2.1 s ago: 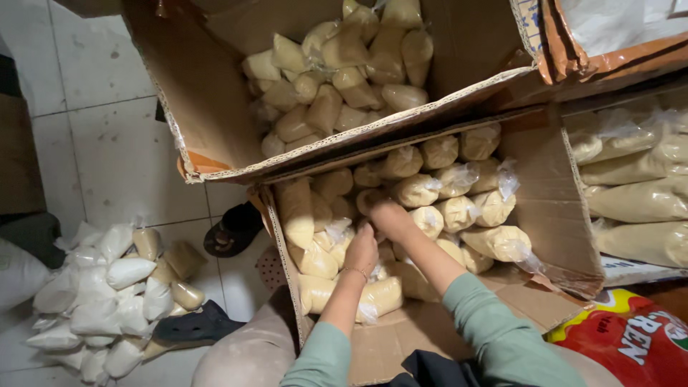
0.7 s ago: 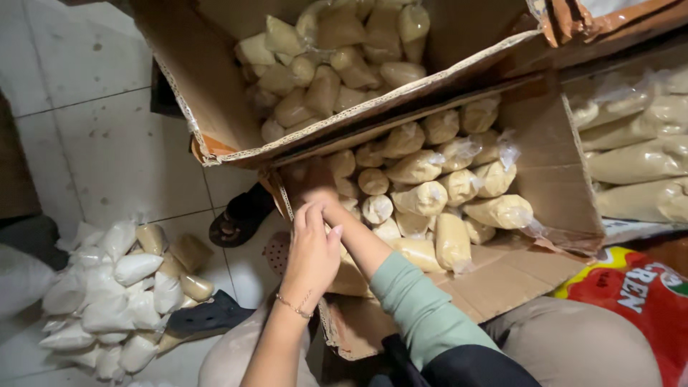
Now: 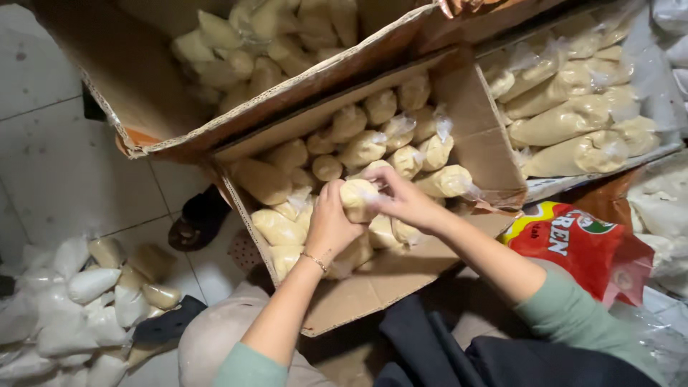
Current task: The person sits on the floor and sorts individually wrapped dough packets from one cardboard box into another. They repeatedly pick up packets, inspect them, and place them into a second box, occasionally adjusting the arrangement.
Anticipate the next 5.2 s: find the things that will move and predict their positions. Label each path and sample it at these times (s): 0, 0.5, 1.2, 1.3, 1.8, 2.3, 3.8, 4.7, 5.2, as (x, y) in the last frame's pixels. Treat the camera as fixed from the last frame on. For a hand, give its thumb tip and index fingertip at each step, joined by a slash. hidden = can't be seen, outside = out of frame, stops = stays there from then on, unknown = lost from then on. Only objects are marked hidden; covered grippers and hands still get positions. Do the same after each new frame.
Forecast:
wrapped pale yellow dough packet: (358, 199) (361, 193) (363, 192) (363, 192) (367, 195) (368, 202) (384, 192) (403, 195) (405, 195)
wrapped pale yellow dough packet: (406, 229) (403, 205) (405, 201) (407, 200) (427, 210) (425, 205) (455, 205) stops
left hand: (373, 217)/(347, 183) (363, 211)/(349, 177) (365, 212)/(352, 177) (365, 211)/(353, 178) (366, 212)/(358, 180) (364, 218)/(358, 183) (374, 216)/(360, 182) (364, 243)/(363, 224) (378, 230)/(380, 220)
right hand: (372, 204)/(369, 179) (400, 252)/(393, 235) (403, 224)/(404, 204) (409, 221)/(410, 196) (438, 211)/(426, 207) (437, 208)/(433, 206) (386, 198)/(387, 167) (406, 185)/(414, 176) (409, 186)/(409, 181)

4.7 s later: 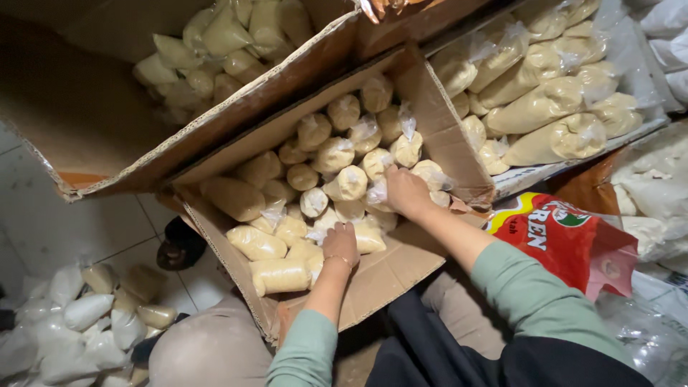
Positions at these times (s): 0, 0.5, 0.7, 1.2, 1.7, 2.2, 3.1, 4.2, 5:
wrapped pale yellow dough packet: (368, 239) (372, 241) (373, 240) (369, 225) (336, 213) (333, 197) (354, 188) (379, 219) hidden
wrapped pale yellow dough packet: (331, 258) (331, 258) (331, 258) (331, 258) (331, 258) (331, 258) (331, 258) (331, 258) (336, 235)
left hand: (350, 246)/(349, 227) (364, 232)/(366, 222) (360, 238)/(364, 225) (361, 245)/(361, 214) (341, 226)/(334, 207) (307, 199)/(310, 185) (334, 207)/(326, 187) (420, 227)/(413, 210) (343, 244)/(342, 227)
right hand: (386, 185)/(394, 175) (388, 187)/(387, 182) (389, 184)/(388, 179) (394, 183)/(393, 174) (358, 202)/(348, 209) (347, 208)/(355, 183) (368, 196)/(368, 172) (386, 219)/(391, 218) (387, 221)/(389, 219)

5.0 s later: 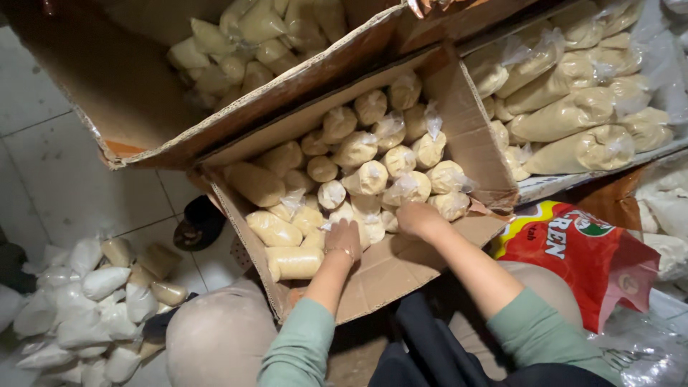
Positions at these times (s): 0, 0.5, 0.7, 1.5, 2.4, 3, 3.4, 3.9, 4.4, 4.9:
wrapped pale yellow dough packet: (353, 229) (355, 230) (362, 228) (368, 215) (374, 211) (369, 203) (380, 200) stops
wrapped pale yellow dough packet: (294, 262) (294, 262) (294, 262) (294, 262) (294, 262) (282, 262) (287, 260) (327, 238) (316, 247) (315, 247)
left hand: (356, 239)/(356, 222) (348, 245)/(351, 214) (366, 242)/(349, 219) (361, 200)/(365, 197) (379, 199)/(362, 184) (320, 250)/(324, 235) (313, 262)/(313, 243) (342, 252)/(332, 223) (316, 235)/(310, 216) (290, 194)/(283, 177)
right hand: (403, 220)/(404, 219) (389, 217)/(391, 208) (391, 206)/(391, 202) (378, 214)/(371, 195) (385, 207)/(386, 202) (380, 197)/(383, 196) (341, 231)/(335, 200) (337, 243)/(341, 215) (361, 236)/(356, 229) (378, 233)/(379, 225)

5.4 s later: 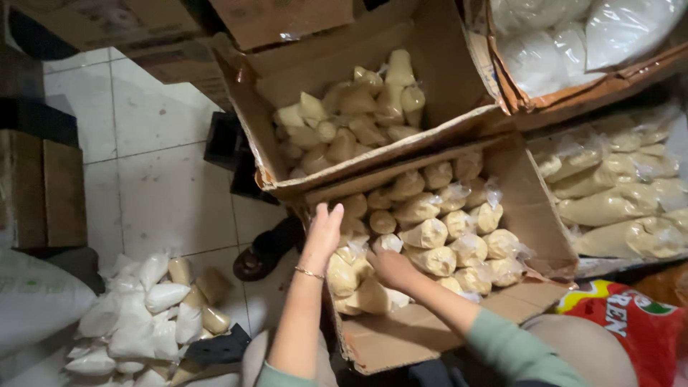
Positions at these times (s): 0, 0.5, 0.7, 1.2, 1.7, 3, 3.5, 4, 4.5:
left hand: (340, 205)/(328, 200) (342, 209)/(330, 208) (337, 213)/(333, 218) (326, 208)/(332, 213) (319, 206)/(320, 204) stops
right hand: (374, 268)/(371, 259) (323, 241)/(328, 236) (331, 235)/(338, 228) (380, 206)/(369, 193) (384, 196)/(384, 179) (329, 226)/(330, 223) (377, 269)/(372, 262) (327, 241)/(333, 232) (335, 249)/(338, 239)

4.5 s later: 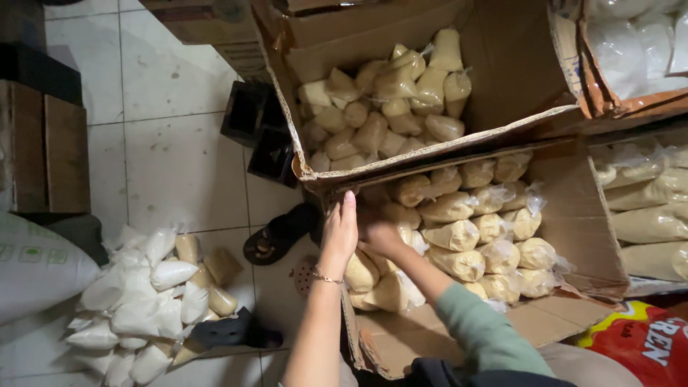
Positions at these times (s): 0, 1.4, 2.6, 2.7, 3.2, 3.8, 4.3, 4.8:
wrapped pale yellow dough packet: hidden (402, 221) (529, 181) (532, 192) stops
wrapped pale yellow dough packet: (360, 270) (360, 270) (360, 270) (360, 270) (353, 263) (386, 249) (507, 181) (486, 175)
left hand: (347, 194)/(346, 194) (344, 196)/(345, 198) (341, 197)/(336, 199) (342, 197)/(335, 199) (342, 199)/(332, 203) (343, 194)/(333, 198) (341, 194)/(337, 194) (344, 192)/(341, 192)
right hand: (352, 240)/(356, 230) (371, 235)/(396, 206) (526, 195)/(552, 170) (517, 191)/(534, 171) (344, 273)/(350, 242) (387, 251)/(393, 228) (509, 176)/(526, 172) (462, 198)/(478, 181)

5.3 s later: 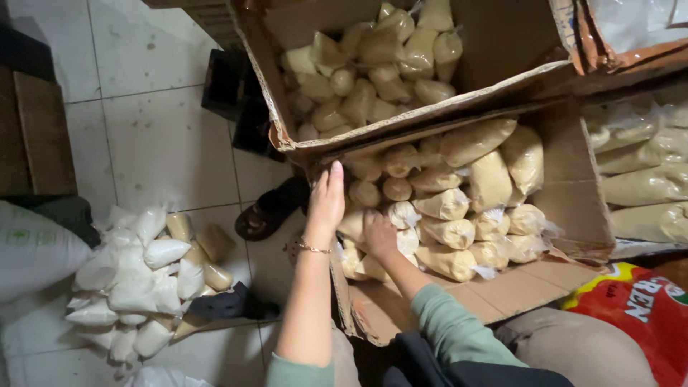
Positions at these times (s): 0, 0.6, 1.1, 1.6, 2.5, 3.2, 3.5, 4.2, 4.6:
left hand: (335, 166)/(339, 172) (339, 164)/(343, 170) (344, 165)/(343, 168) (340, 171)/(339, 173) (340, 175)/(347, 178) (342, 176)/(347, 179) (342, 178)/(346, 182) stops
right hand: (354, 242)/(367, 209) (402, 239)/(398, 205) (407, 258)/(410, 250) (335, 226)/(344, 232) (327, 180)/(322, 183) (345, 210)/(348, 202) (365, 218)/(364, 212) (346, 231)/(353, 216) (358, 226)/(369, 211)

